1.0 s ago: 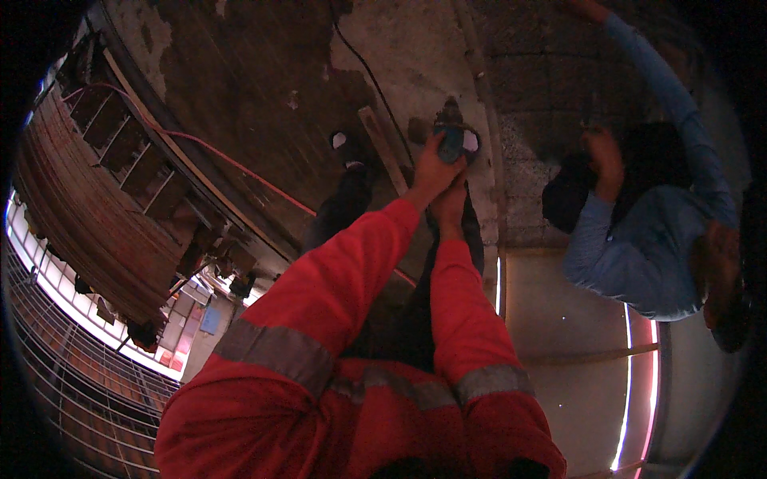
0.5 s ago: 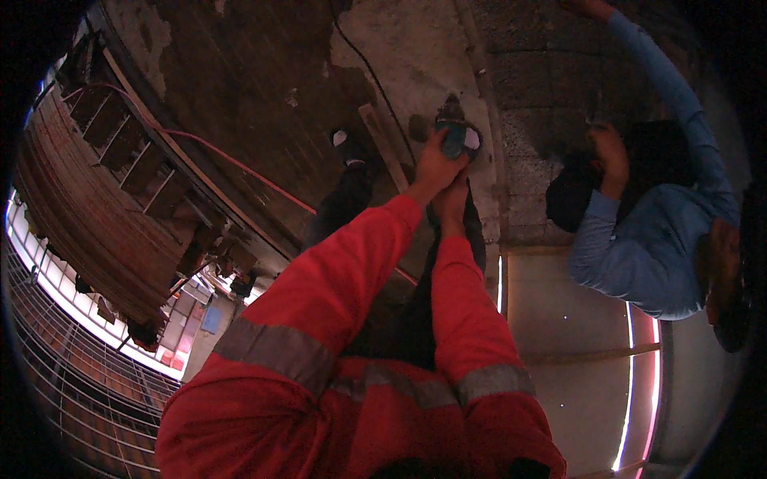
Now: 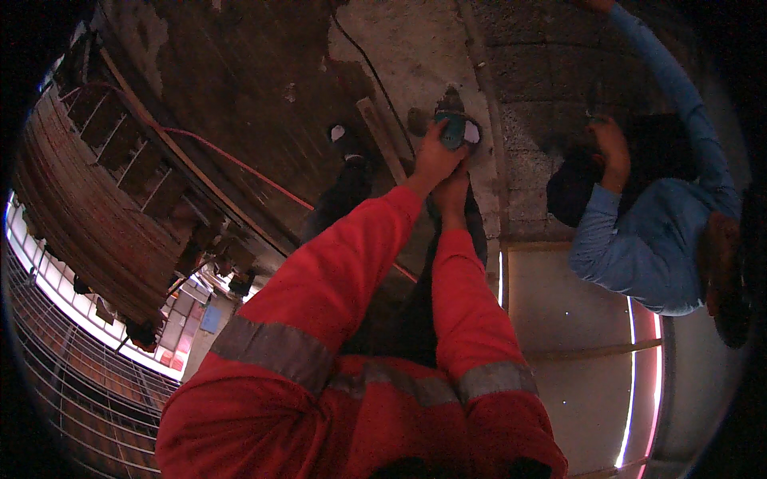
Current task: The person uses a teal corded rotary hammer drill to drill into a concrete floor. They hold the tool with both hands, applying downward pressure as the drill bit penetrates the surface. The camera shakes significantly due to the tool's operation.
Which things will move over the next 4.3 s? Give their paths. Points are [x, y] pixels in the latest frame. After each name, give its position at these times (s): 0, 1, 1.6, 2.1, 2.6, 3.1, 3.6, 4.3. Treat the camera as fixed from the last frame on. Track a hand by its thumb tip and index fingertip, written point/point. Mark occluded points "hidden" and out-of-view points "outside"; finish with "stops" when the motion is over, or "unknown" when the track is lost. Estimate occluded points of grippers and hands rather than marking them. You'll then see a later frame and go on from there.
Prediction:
teal rotary hammer drill: [452, 126] [450, 138] [449, 143] [447, 147] [449, 150] [451, 150] [449, 150] [458, 139]
left hand: [468, 148]/[443, 118] [455, 133]/[446, 126] [459, 127]/[464, 127] [454, 127]/[461, 135] [453, 127]/[463, 136] [457, 127]/[466, 136] [451, 127]/[464, 136] [468, 120]/[473, 127]
right hand: [431, 165]/[468, 145] [427, 168]/[466, 149] [427, 170]/[468, 150] [427, 178]/[465, 158] [428, 179]/[470, 159] [429, 179]/[471, 160] [431, 184]/[468, 161] [444, 166]/[472, 148]

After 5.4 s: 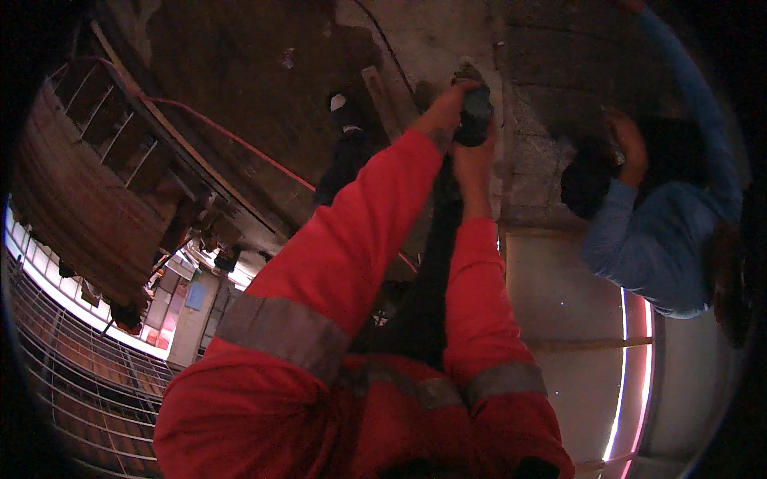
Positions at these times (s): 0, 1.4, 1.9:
teal rotary hammer drill: [472, 108] [401, 184] [167, 265]
left hand: [479, 84]/[486, 92] [400, 152]/[424, 163] [135, 267]/[165, 248]
right hand: [452, 136]/[488, 114] [370, 234]/[430, 199] [235, 320]/[211, 280]

